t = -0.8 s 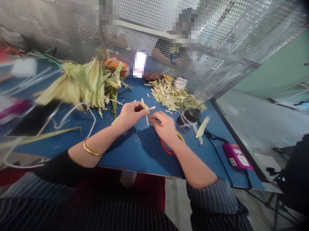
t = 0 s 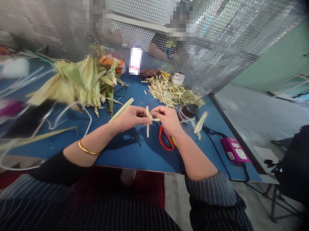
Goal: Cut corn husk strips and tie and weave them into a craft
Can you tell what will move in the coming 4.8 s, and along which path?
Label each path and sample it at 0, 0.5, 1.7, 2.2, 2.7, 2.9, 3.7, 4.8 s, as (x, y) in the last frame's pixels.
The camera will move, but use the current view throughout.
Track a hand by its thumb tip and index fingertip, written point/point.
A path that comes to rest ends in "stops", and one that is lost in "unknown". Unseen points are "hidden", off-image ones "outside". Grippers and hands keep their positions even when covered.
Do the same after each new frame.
small tied corn husk craft: (150, 118) (143, 108) (145, 111) (148, 120) (144, 112) (143, 110) (144, 128) (139, 129)
left hand: (153, 121)/(152, 120) (145, 109)/(145, 108) (147, 111)/(147, 110) (149, 124)/(148, 121) (145, 112)/(147, 112) (142, 111)/(143, 113) (145, 130)/(142, 128) (142, 118)/(139, 124)
right hand: (152, 113)/(151, 114) (150, 115)/(148, 118) (148, 115)/(148, 118) (152, 113)/(151, 116) (148, 116)/(148, 120) (149, 117)/(148, 120) (149, 123)/(147, 126) (146, 127)/(146, 130)

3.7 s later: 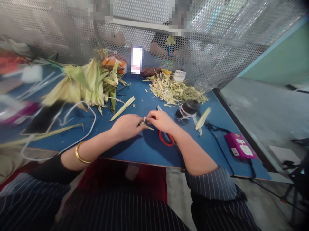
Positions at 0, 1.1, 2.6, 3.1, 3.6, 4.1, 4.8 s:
left hand: (145, 126)/(142, 124) (142, 115)/(139, 120) (143, 121)/(142, 121) (143, 119)/(141, 118) (143, 122)/(141, 120) (138, 119)/(140, 119) (139, 116)/(140, 116)
right hand: (148, 119)/(147, 122) (146, 123)/(145, 126) (144, 122)/(145, 123) (144, 122)/(145, 124) (143, 119)/(140, 115) (143, 119)/(143, 119) (142, 118)/(140, 118)

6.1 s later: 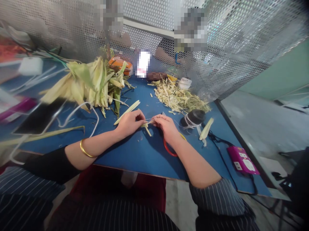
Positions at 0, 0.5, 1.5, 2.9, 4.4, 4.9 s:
left hand: (146, 122)/(144, 122) (145, 122)/(142, 122) (152, 125)/(148, 126) (150, 125)/(148, 130) (148, 124)/(147, 123) (146, 123)/(147, 122)
right hand: (154, 120)/(153, 121) (158, 115)/(157, 117) (155, 116)/(156, 119) (150, 119)/(150, 122) (148, 128)/(150, 130) (149, 125)/(145, 119)

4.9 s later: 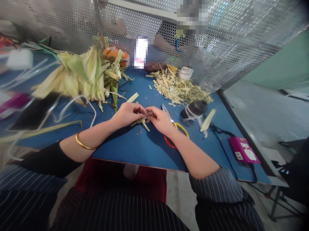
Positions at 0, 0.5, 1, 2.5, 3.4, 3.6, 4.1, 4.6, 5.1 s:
small tied corn husk craft: (142, 121) (142, 122) (143, 121) (145, 116) (146, 121) (145, 119) (157, 105) (154, 110) (146, 111)
left hand: (144, 116)/(146, 115) (142, 114)/(144, 115) (145, 114)/(144, 114) (144, 111)/(140, 113) (147, 119)/(144, 121) (148, 113)/(143, 115) (143, 99)/(152, 93) (156, 111)/(154, 111) (151, 110)/(148, 114)
right hand: (148, 118)/(144, 112) (146, 117)/(145, 112) (146, 116)/(144, 116) (153, 110)/(155, 111) (148, 117)/(148, 115) (147, 119)/(145, 117) (163, 106)/(163, 105) (161, 105)/(160, 104) (160, 104)/(159, 105)

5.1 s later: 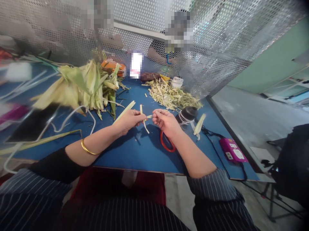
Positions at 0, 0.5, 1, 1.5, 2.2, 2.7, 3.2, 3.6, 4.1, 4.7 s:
small tied corn husk craft: (144, 118) (134, 107) (133, 105) (131, 105) (131, 103) (133, 104) (135, 106) (134, 105) (129, 100) (125, 100)
red and yellow handled scissors: (168, 139) (167, 133) (165, 123) (167, 119) (158, 125) (158, 125) (157, 126) (155, 126) (164, 117) (142, 118)
left hand: (148, 117)/(145, 121) (140, 110)/(135, 113) (136, 106)/(132, 108) (135, 105)/(132, 107) (133, 104)/(130, 106) (136, 106)/(134, 109) (139, 108)/(136, 111) (140, 108)/(137, 111) (129, 98)/(129, 100) (124, 97)/(124, 99)
right hand: (156, 111)/(155, 112) (169, 134)/(170, 127) (168, 127)/(169, 119) (162, 122)/(162, 117) (159, 120)/(148, 124) (158, 120)/(149, 125) (152, 122)/(150, 127) (148, 124)/(148, 126) (160, 113)/(160, 116) (142, 115)/(144, 120)

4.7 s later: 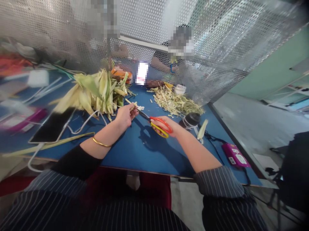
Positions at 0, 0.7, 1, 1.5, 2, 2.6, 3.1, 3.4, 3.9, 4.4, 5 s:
small tied corn husk craft: (135, 106) (140, 104) (140, 102) (139, 100) (140, 102) (140, 102) (145, 107) (146, 109) (147, 111) (147, 108) (151, 109)
red and yellow handled scissors: (154, 123) (168, 113) (166, 116) (160, 123) (161, 122) (161, 123) (166, 121) (165, 123) (166, 124) (165, 122) (161, 128)
left hand: (134, 103)/(134, 105) (141, 105)/(140, 104) (141, 104)/(139, 103) (140, 101)/(137, 100) (142, 103)/(140, 102) (140, 103)/(139, 102) (145, 107)/(144, 107) (147, 109)/(147, 111) (148, 110)/(148, 113) (146, 109)/(146, 107) (149, 110)/(148, 108)
right hand: (151, 120)/(152, 125) (162, 118)/(166, 108) (163, 117)/(162, 112) (156, 126)/(155, 122) (157, 125)/(155, 122) (156, 126)/(155, 123) (161, 127)/(160, 118) (161, 128)/(159, 120) (161, 127)/(159, 125) (163, 124)/(166, 118) (162, 130)/(162, 122)

